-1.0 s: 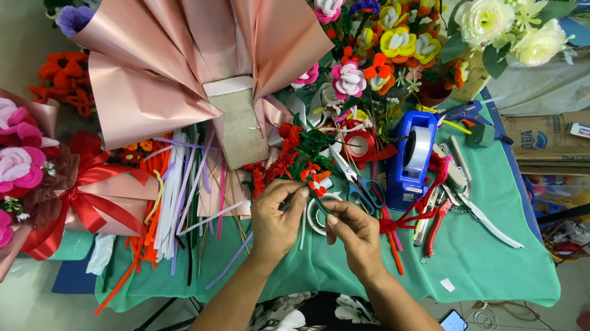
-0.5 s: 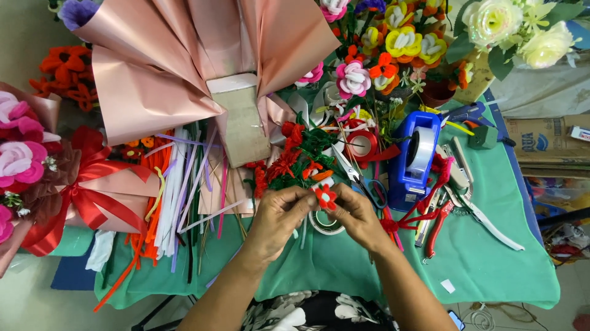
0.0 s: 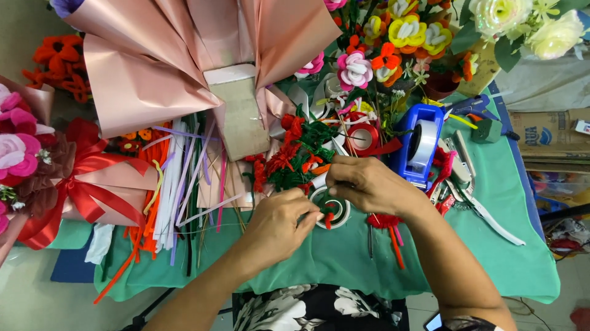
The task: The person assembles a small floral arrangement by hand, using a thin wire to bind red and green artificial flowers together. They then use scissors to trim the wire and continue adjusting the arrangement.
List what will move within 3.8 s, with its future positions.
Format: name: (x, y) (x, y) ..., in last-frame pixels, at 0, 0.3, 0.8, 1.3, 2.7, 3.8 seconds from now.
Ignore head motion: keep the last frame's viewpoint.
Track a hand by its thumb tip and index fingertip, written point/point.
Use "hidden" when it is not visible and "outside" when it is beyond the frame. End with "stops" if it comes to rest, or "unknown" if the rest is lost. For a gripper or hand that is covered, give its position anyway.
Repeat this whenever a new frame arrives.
small red and white pipe-cleaner flower with green stem: (328, 214) (314, 192) (311, 189) (308, 184) (320, 212) (310, 171)
left hand: (315, 211)/(317, 214) (307, 196)/(303, 199) (304, 187)/(303, 187) (303, 184)/(301, 180) (307, 218)/(307, 219) (301, 176)/(303, 176)
right hand: (326, 188)/(335, 190) (329, 201)/(335, 202) (311, 203)/(311, 216) (314, 199)/(313, 211) (316, 205)/(315, 208) (314, 184)/(314, 192)

